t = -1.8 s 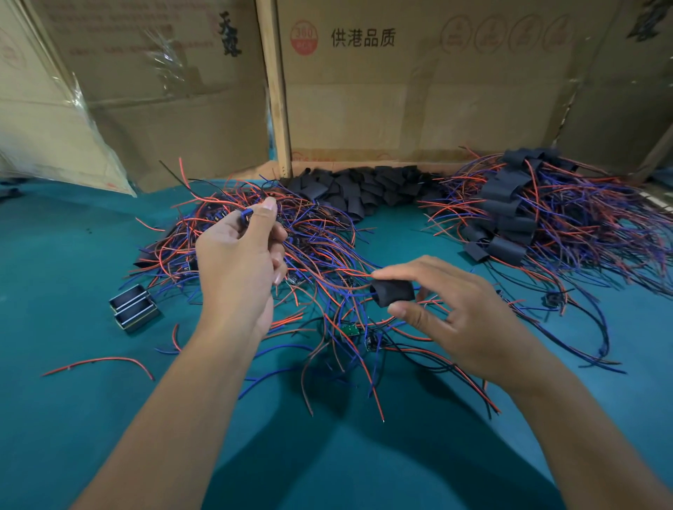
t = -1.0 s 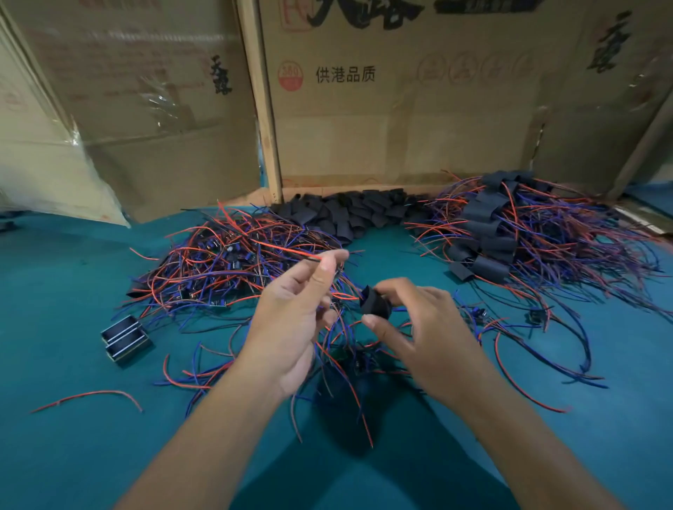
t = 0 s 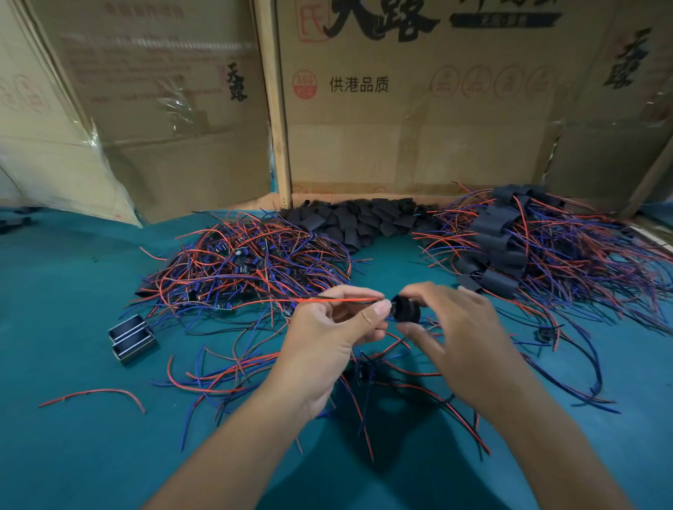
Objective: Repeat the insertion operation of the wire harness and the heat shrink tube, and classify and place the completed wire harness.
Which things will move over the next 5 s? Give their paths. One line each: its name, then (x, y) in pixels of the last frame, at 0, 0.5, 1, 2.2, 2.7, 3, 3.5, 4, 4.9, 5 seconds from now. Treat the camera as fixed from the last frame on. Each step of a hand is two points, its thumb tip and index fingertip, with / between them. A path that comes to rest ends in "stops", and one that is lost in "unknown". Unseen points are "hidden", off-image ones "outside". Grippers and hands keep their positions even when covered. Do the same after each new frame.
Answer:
black heat shrink tube: (406, 309) (401, 308) (393, 307) (393, 308) (397, 308) (396, 307) (392, 312) (382, 324) (380, 303) (381, 308)
red and blue wire harness: (385, 307) (382, 306) (377, 301) (382, 299) (386, 300) (387, 301) (380, 312) (373, 323) (371, 302) (372, 305)
left hand: (387, 306)/(384, 300) (387, 308)/(380, 300) (375, 293)/(364, 296) (379, 293)/(371, 294) (389, 298)/(379, 294) (387, 299)/(375, 294) (379, 317)/(377, 298) (372, 325)/(369, 308) (380, 312)/(379, 294) (383, 314)/(383, 290)
right hand: (398, 327)/(400, 302) (394, 326)/(392, 299) (384, 320)/(383, 302) (380, 322)/(385, 300) (386, 316)/(382, 301) (387, 312)/(381, 301) (387, 318)/(380, 290) (378, 341)/(368, 290) (403, 319)/(391, 296) (403, 319)/(395, 305)

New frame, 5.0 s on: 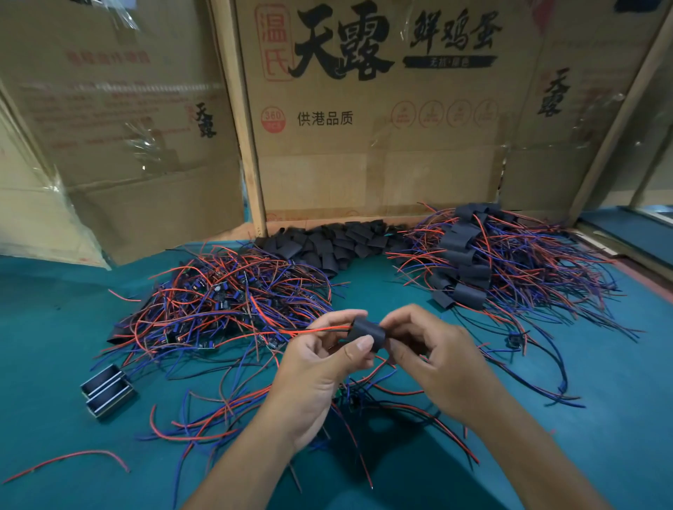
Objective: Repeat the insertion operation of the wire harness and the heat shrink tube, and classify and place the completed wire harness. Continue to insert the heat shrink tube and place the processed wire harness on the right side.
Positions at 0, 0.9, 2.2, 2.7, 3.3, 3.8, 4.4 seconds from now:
black heat shrink tube: hidden hidden (342, 254) (373, 341) (379, 346) (390, 343) (392, 339)
red and blue wire harness: hidden hidden hidden hidden (273, 333) (250, 305) (257, 317)
left hand: (370, 341)/(367, 317) (370, 330)/(369, 337) (366, 339)/(352, 339) (390, 362)/(366, 312) (285, 339)/(265, 338) (273, 297)/(260, 311) (263, 297)/(273, 298)
right hand: (388, 342)/(380, 330) (379, 339)/(383, 336) (350, 252)/(354, 260) (373, 347)/(386, 357) (376, 354)/(359, 341) (384, 347)/(367, 337) (388, 341)/(371, 332)

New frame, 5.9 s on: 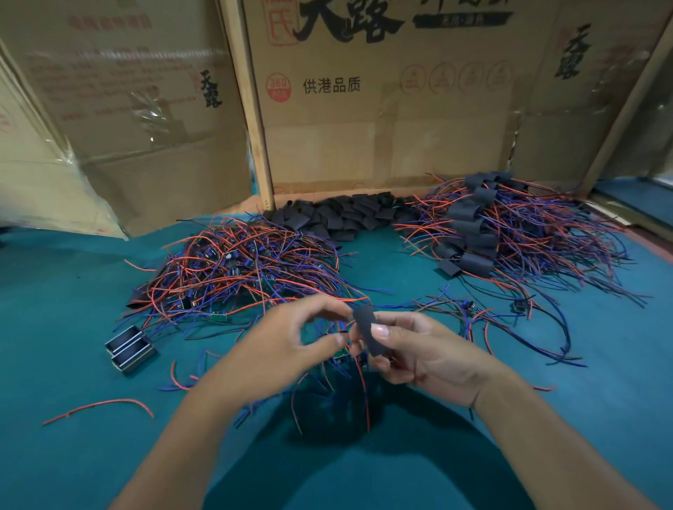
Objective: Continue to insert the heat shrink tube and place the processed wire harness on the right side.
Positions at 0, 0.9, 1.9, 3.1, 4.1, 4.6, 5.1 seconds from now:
black heat shrink tube: (369, 330) (406, 291) (379, 316) (388, 318) (386, 329) (387, 326) (383, 321)
red and blue wire harness: (334, 331) (295, 298) (298, 297) (329, 347) (360, 328) (363, 325) (365, 318)
left hand: (343, 336)/(353, 320) (312, 285)/(308, 305) (311, 289)/(311, 308) (336, 361)/(336, 347) (361, 342)/(364, 326) (365, 337)/(363, 327) (361, 325)/(361, 319)
right hand: (366, 332)/(351, 339) (391, 309)/(397, 287) (376, 333)/(366, 300) (377, 324)/(383, 320) (371, 346)/(366, 318) (370, 344)/(364, 307) (366, 340)/(365, 298)

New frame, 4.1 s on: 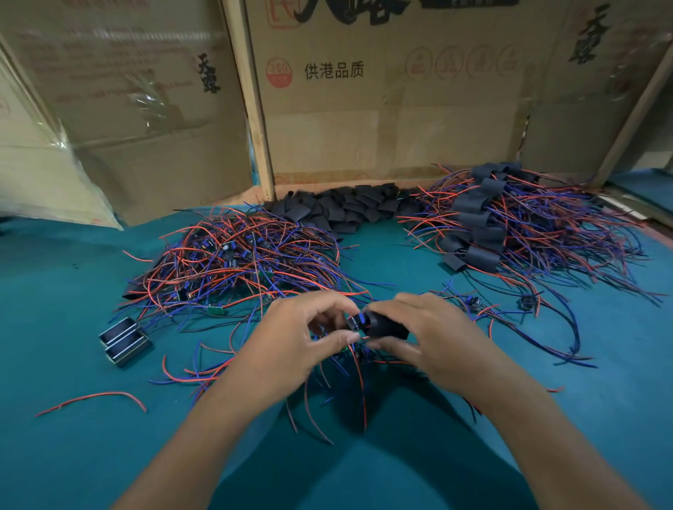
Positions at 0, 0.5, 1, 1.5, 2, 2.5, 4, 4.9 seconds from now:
black heat shrink tube: (385, 325) (385, 322) (381, 316) (383, 318) (378, 324) (470, 159) hidden hidden
red and blue wire harness: (356, 323) (360, 320) (362, 313) (369, 316) (368, 323) (472, 166) hidden hidden
black heat shrink tube: hidden hidden hidden hidden hidden hidden (340, 315) (378, 309)
left hand: (358, 338)/(361, 322) (362, 333)/(360, 323) (357, 321)/(358, 314) (353, 320)/(370, 312) (355, 330)/(377, 320) (258, 278)/(263, 281) (356, 328)/(344, 284) (230, 255)/(226, 247)
right hand: (368, 342)/(364, 313) (367, 340)/(362, 302) (363, 336)/(364, 292) (364, 334)/(363, 288) (362, 332)/(360, 301) (461, 162)/(488, 156) (343, 306)/(340, 322) (374, 292)/(357, 293)

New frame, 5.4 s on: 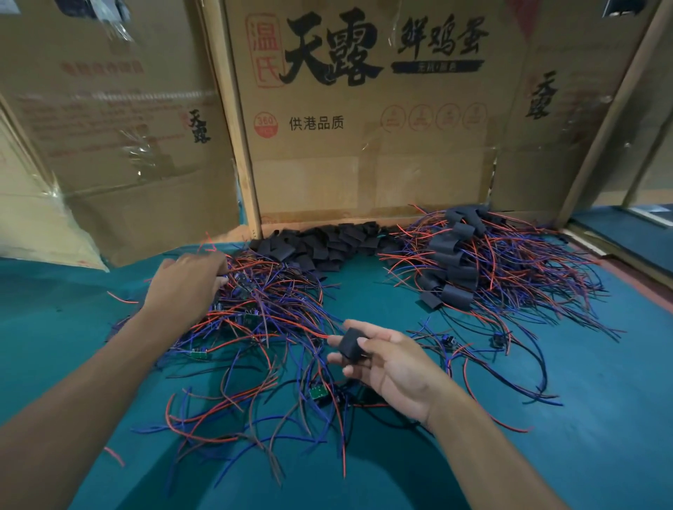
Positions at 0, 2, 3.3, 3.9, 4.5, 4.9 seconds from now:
black heat shrink tube: (352, 345) (349, 334) (340, 338) (331, 356) (354, 330) (355, 328)
red and blue wire harness: (222, 276) (293, 269) (274, 318) (207, 308) (309, 384) (311, 366)
left hand: (224, 277)/(218, 273) (290, 271)/(309, 271) (282, 296)/(283, 301) (203, 277)/(222, 287) (338, 366)/(339, 415) (339, 354)/(343, 368)
right hand: (358, 342)/(341, 326) (350, 330)/(334, 323) (334, 341)/(331, 330) (328, 369)/(323, 352) (358, 327)/(327, 317) (355, 322)/(333, 311)

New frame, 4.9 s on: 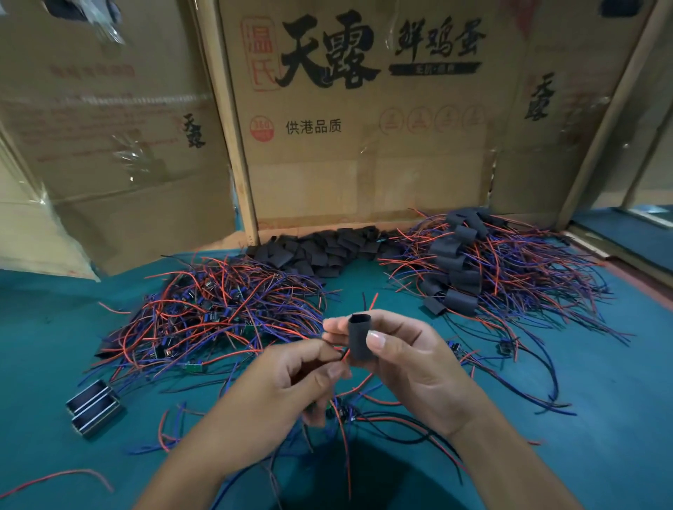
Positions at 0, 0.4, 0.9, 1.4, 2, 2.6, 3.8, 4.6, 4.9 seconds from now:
black heat shrink tube: (360, 338) (372, 323) (385, 312) (384, 312) (336, 362) (361, 340) (348, 345) (354, 375) (342, 383)
red and blue wire harness: (313, 380) (299, 356) (292, 348) (297, 356) (296, 373) (321, 344) (333, 345) (341, 377) (330, 384)
left hand: (343, 366)/(347, 380) (329, 338)/(329, 359) (310, 337)/(318, 355) (321, 349)/(326, 368) (315, 378)/(324, 355) (334, 355)/(322, 346) (331, 349)/(329, 341) (321, 380)/(327, 393) (308, 382)/(312, 399)
right hand: (360, 332)/(336, 320) (372, 320)/(352, 310) (382, 325)/(374, 298) (382, 324)/(374, 296) (329, 379)/(323, 349) (354, 354)/(348, 327) (344, 355)/(335, 326) (348, 354)/(351, 368) (344, 372)/(334, 372)

